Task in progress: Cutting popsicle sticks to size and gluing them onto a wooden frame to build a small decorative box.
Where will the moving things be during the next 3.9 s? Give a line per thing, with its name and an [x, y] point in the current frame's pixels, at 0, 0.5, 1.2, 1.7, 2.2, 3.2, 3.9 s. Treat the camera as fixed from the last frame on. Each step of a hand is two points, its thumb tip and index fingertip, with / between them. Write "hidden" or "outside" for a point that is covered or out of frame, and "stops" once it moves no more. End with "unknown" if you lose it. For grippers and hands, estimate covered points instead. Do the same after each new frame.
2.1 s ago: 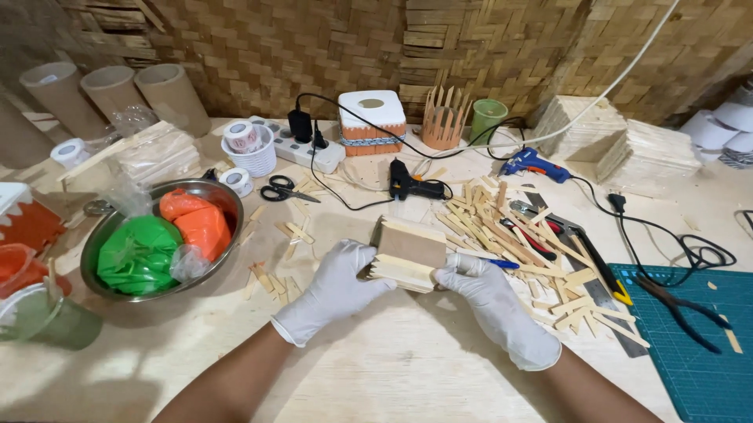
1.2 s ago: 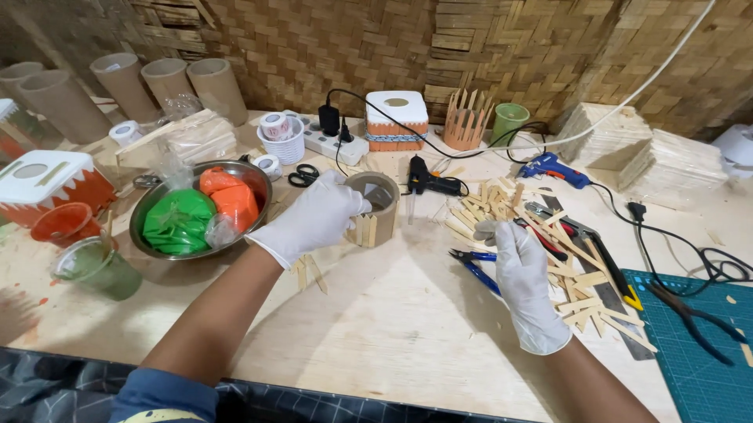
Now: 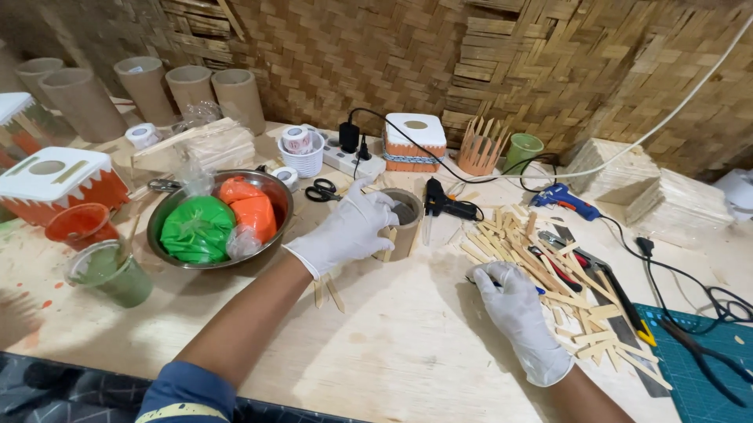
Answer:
left hand: [392, 252]/[393, 227] [411, 261]/[414, 227] [478, 365]/[496, 357] [476, 351]/[494, 356] [474, 346]/[491, 351] [474, 338]/[480, 337] [464, 322]/[465, 321]
right hand: [475, 274]/[473, 275] [480, 270]/[479, 271] [472, 276]/[468, 277] [477, 272]/[468, 275] [481, 271]/[474, 275] [579, 259]/[585, 271] [580, 264]/[576, 258]

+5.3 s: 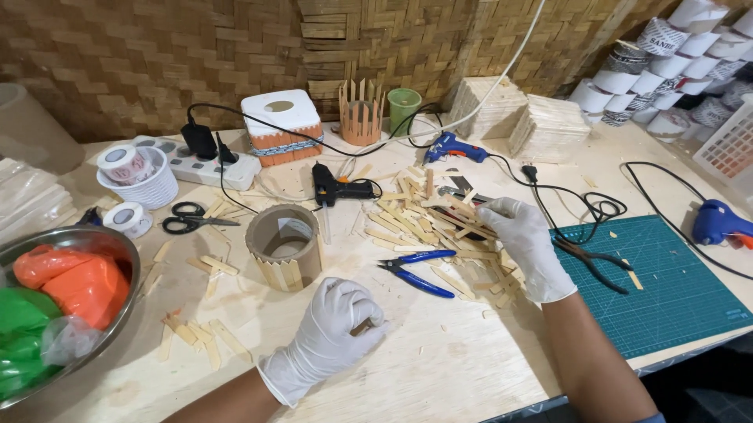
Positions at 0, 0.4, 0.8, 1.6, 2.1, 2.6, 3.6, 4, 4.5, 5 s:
wooden popsicle stick: hidden hidden hidden hidden hidden hidden hidden [414, 238] [382, 290] [381, 317]
left hand: [386, 322]/[371, 327] [384, 324]/[372, 327] [383, 323]/[372, 325] [381, 322]/[372, 327] [382, 323]/[373, 327] [393, 324]/[372, 327] [383, 321]/[372, 323] [381, 315]/[375, 312] [372, 289]/[371, 296] [352, 318]/[359, 333]
right hand: [478, 212]/[476, 213] [469, 217]/[465, 219] [470, 216]/[466, 214] [445, 263]/[444, 252] [441, 256]/[443, 252] [431, 257]/[431, 257] [436, 253]/[437, 258] [431, 256]/[436, 258] [422, 297]/[418, 290] [456, 319]/[456, 294]

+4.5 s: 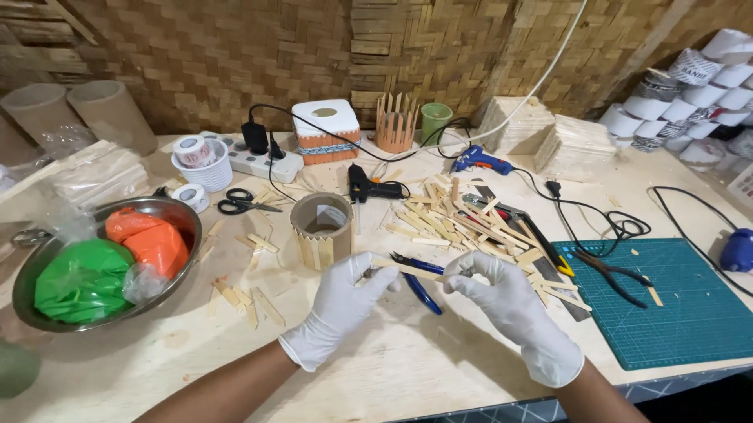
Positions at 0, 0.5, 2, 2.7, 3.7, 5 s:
cardboard tube clad with popsicle sticks: [322, 230] [322, 230] [322, 230] [322, 230] [322, 230] [371, 277]
wooden popsicle stick: [408, 270] [407, 291] [437, 317] [440, 319] [441, 303] [398, 290]
left hand: [400, 267]/[399, 273] [381, 289]/[386, 303] [389, 304]/[391, 293] [391, 293]/[396, 292] [317, 232]/[322, 204] [350, 250]/[369, 264]
right hand: [444, 281]/[441, 276] [474, 304]/[475, 280] [474, 339]/[467, 350] [480, 342]/[473, 356] [474, 330]/[473, 327] [445, 308]/[438, 320]

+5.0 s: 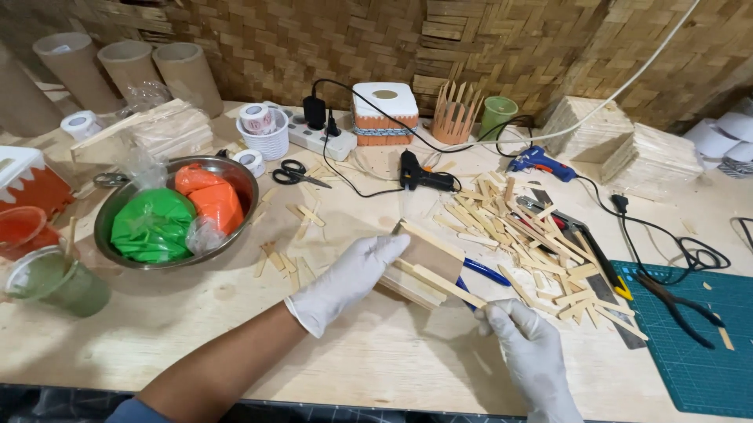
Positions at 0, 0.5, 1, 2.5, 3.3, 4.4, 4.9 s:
cardboard tube clad with popsicle sticks: [420, 266] [409, 266] [410, 266] [372, 209] [372, 209] [404, 230] [422, 254]
wooden popsicle stick: [441, 283] [429, 273] [427, 283] [456, 260] [438, 267] [461, 258] [433, 275]
left hand: [404, 234]/[418, 252] [365, 224]/[405, 230] [384, 240]/[420, 260] [410, 242]/[406, 233] [398, 244]/[397, 246] [410, 259]/[410, 234] [425, 290]/[421, 263]
right hand: [489, 309]/[479, 320] [470, 285]/[463, 299] [465, 298]/[462, 310] [493, 288]/[485, 299] [480, 292]/[475, 309] [495, 288]/[488, 304] [473, 294]/[467, 306]

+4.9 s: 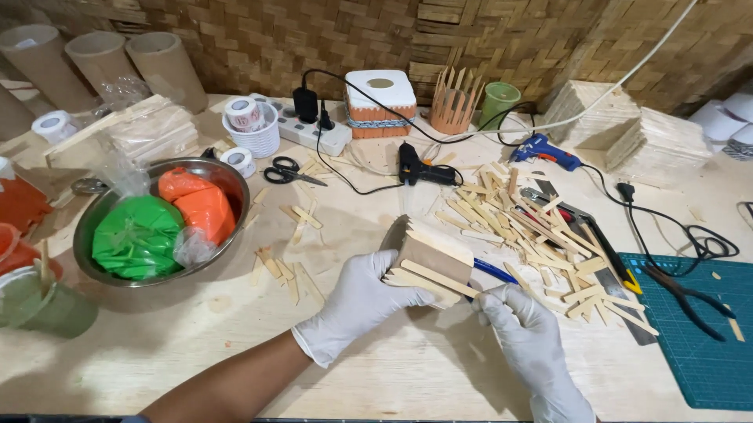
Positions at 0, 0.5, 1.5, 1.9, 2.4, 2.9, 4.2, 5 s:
cardboard tube clad with popsicle sticks: [431, 261] [426, 270] [427, 270] [424, 268] [385, 228] [383, 230] [423, 273] [424, 273]
wooden popsicle stick: [441, 278] [436, 287] [433, 288] [433, 282] [400, 242] [400, 245] [430, 290] [430, 288]
left hand: [435, 299]/[429, 269] [434, 305]/[430, 273] [419, 274]/[427, 274] [415, 268]/[425, 268] [380, 237]/[349, 264] [382, 240]/[354, 266] [419, 281]/[426, 272] [420, 281]/[426, 270]
right hand: [484, 298]/[477, 310] [474, 307]/[474, 325] [470, 305]/[471, 324] [483, 299]/[480, 321] [469, 299]/[479, 285] [462, 301]/[502, 264] [469, 314]/[471, 300] [469, 316]/[474, 299]

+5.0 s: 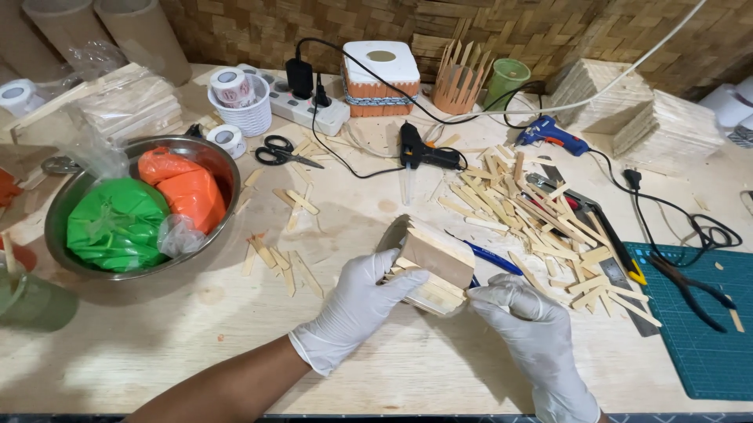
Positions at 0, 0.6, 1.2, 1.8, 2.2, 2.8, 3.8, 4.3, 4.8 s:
cardboard tube clad with popsicle sticks: [431, 266] [383, 217] [378, 216] [378, 213] [389, 223] [396, 233] [390, 228] [406, 243] [395, 234]
blue-handled cutting pliers: [486, 260] [486, 260] [480, 292] [431, 347] [438, 332] hidden [496, 372] hidden hidden
wooden popsicle stick: [434, 280] [396, 223] [389, 220] [393, 224] [403, 236] [408, 244] [405, 238] [419, 254] [407, 246]
left hand: [426, 273]/[432, 261] [375, 219]/[375, 205] [369, 215]/[365, 206] [367, 222]/[371, 218] [375, 235]/[380, 235] [378, 239]/[382, 241] [375, 237]/[372, 260] [391, 248]/[395, 240] [379, 243]/[382, 251]
right hand: [474, 308]/[480, 290] [464, 292]/[492, 256] [472, 288]/[505, 264] [458, 302]/[432, 288] [463, 303]/[435, 287] [463, 271]/[471, 253] [476, 314]/[441, 298] [486, 281]/[488, 251] [498, 308]/[478, 275]

